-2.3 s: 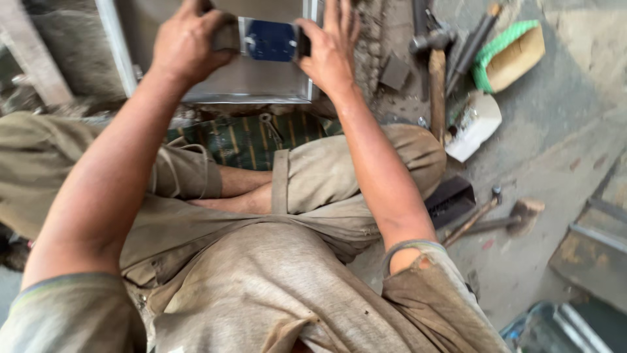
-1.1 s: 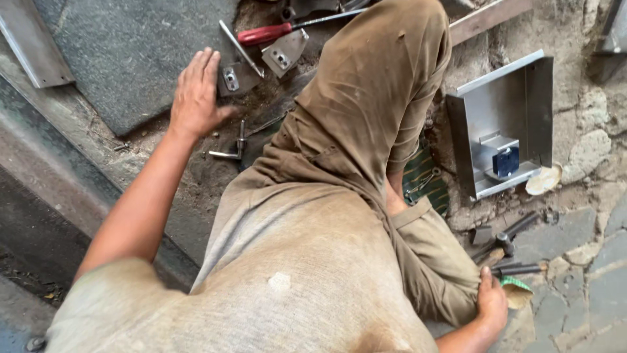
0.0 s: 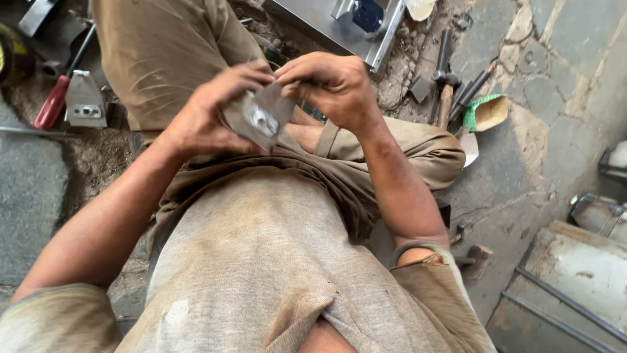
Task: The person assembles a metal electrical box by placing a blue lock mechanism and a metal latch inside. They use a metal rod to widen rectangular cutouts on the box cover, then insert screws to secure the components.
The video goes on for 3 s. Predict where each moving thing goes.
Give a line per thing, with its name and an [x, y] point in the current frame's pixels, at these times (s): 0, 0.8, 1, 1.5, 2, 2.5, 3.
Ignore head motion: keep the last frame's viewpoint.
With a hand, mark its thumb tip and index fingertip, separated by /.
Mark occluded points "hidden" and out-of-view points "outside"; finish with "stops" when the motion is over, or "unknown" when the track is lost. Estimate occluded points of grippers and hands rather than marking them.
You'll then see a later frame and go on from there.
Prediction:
tapered metal latch: [261, 115] [274, 94] [266, 75] [298, 53] [302, 53] [295, 20] [284, 51]
left hand: [264, 146]/[267, 77] [295, 109]/[268, 63] [296, 86]/[254, 44] [338, 77]/[296, 26] [337, 70]/[308, 9] [311, 20]/outside [285, 58]/[287, 7]
right hand: [287, 88]/[286, 81] [319, 87]/[324, 74] [313, 96]/[338, 61] [312, 96]/[346, 51] [318, 76]/[333, 42] [321, 31]/outside [313, 69]/[320, 21]

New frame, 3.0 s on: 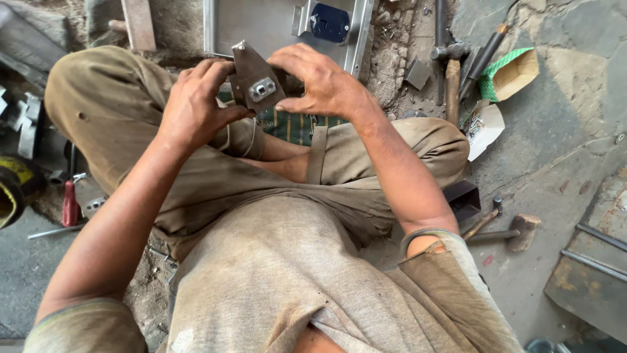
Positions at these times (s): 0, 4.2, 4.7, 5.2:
tapered metal latch: [257, 80] hidden hidden [259, 20]
right hand: [281, 109]/[273, 62] [333, 57]/[339, 22] [337, 57]/[345, 29] [368, 48]/outside

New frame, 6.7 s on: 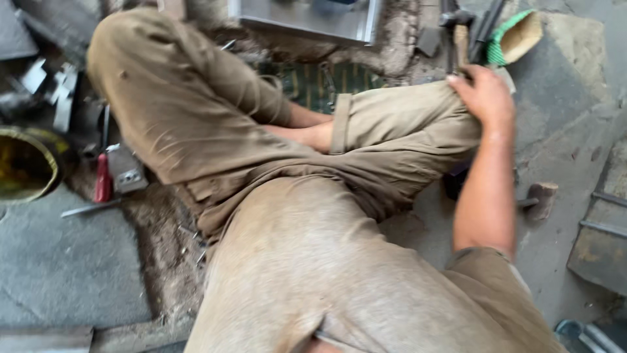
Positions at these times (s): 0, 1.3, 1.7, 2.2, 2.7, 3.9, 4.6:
metal box cover with two cutouts: hidden [372, 14] [372, 66] outside [313, 10] [305, 17] [305, 17]
left hand: [122, 108]/[46, 63] outside [288, 36]/[283, 36] outside outside [177, 25]/[166, 11] [220, 44]/[212, 34]
right hand: [446, 79]/[464, 65] [426, 86]/[437, 64] [459, 94]/[453, 85] outside outside/[398, 1] [401, 17]/[401, 19] [354, 76]/[352, 57]

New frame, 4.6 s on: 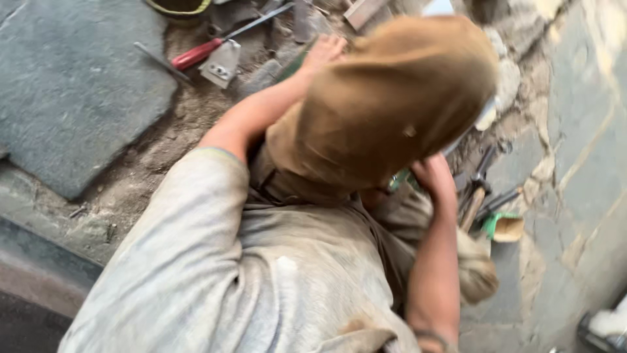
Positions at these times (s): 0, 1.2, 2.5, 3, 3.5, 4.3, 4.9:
metal box cover with two cutouts: [443, 10] [424, 84] [425, 84] [416, 88] [418, 89] [420, 87] [416, 90]
pointed metal rod: hidden [489, 150] [448, 120] [471, 136] [457, 124] [449, 126] [464, 128]
left hand: [348, 60]/[348, 51] [406, 18]/[401, 0] [409, 25]/[390, 30] [401, 28]/[372, 31] [404, 27]/[374, 29] [407, 27]/[378, 25] [405, 28]/[371, 32]
right hand: [406, 159]/[413, 146] [486, 149]/[488, 146] [438, 117]/[457, 111] [460, 130]/[475, 128] [447, 118]/[462, 115] [440, 121]/[455, 119] [456, 123]/[468, 122]

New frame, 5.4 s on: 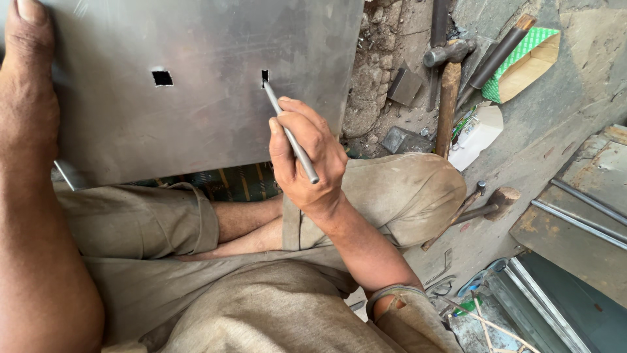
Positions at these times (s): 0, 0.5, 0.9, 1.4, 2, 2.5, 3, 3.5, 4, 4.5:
metal box cover with two cutouts: [204, 80] [202, 71] [202, 71] [201, 69] [209, 69] [201, 66] [201, 64] [198, 63] [198, 60] [192, 57]
pointed metal rod: [290, 132] [288, 131] [286, 133] [294, 131] [288, 135] [213, 112] [205, 115] [208, 105] [213, 98] [205, 106]
left hand: [38, 19]/[32, 4] [33, 12]/outside [37, 19]/[11, 9] [40, 29]/outside [53, 17]/outside [59, 7]/outside [58, 8]/outside [66, 3]/outside [74, 1]/outside outside
right hand: [274, 123]/[286, 117] [271, 120]/[284, 112] [270, 125]/[281, 116] [278, 125]/[289, 118] [284, 133]/[282, 116] [196, 108]/[194, 89] [186, 109]/[184, 91] [188, 100]/[187, 84] [193, 94]/[192, 80] [188, 100]/[183, 84]

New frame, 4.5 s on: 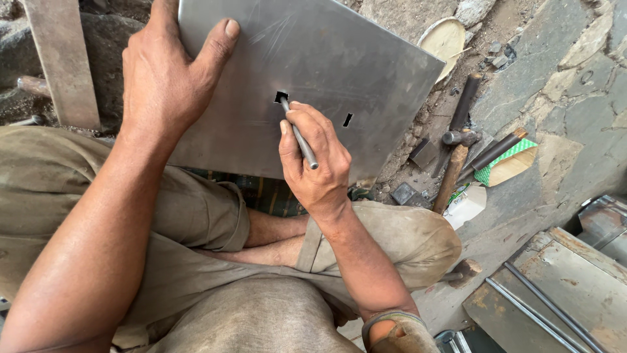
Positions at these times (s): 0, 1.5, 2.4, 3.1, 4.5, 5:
metal box cover with two cutouts: [299, 93] [298, 95] [298, 98] [275, 100] [281, 100] [283, 101]
pointed metal rod: [299, 132] [303, 138] [254, 223] [268, 187] stops
left hand: [235, 28]/outside [231, 26]/outside [223, 32]/[186, 7] [185, 30]/[143, 12] [172, 41]/[145, 1] [182, 41]/outside
right hand: [286, 124]/[294, 112] [290, 133]/[300, 122] [266, 222]/[268, 216] [381, 157]/[387, 150] [390, 131]/[372, 128] [388, 128]/[368, 132]

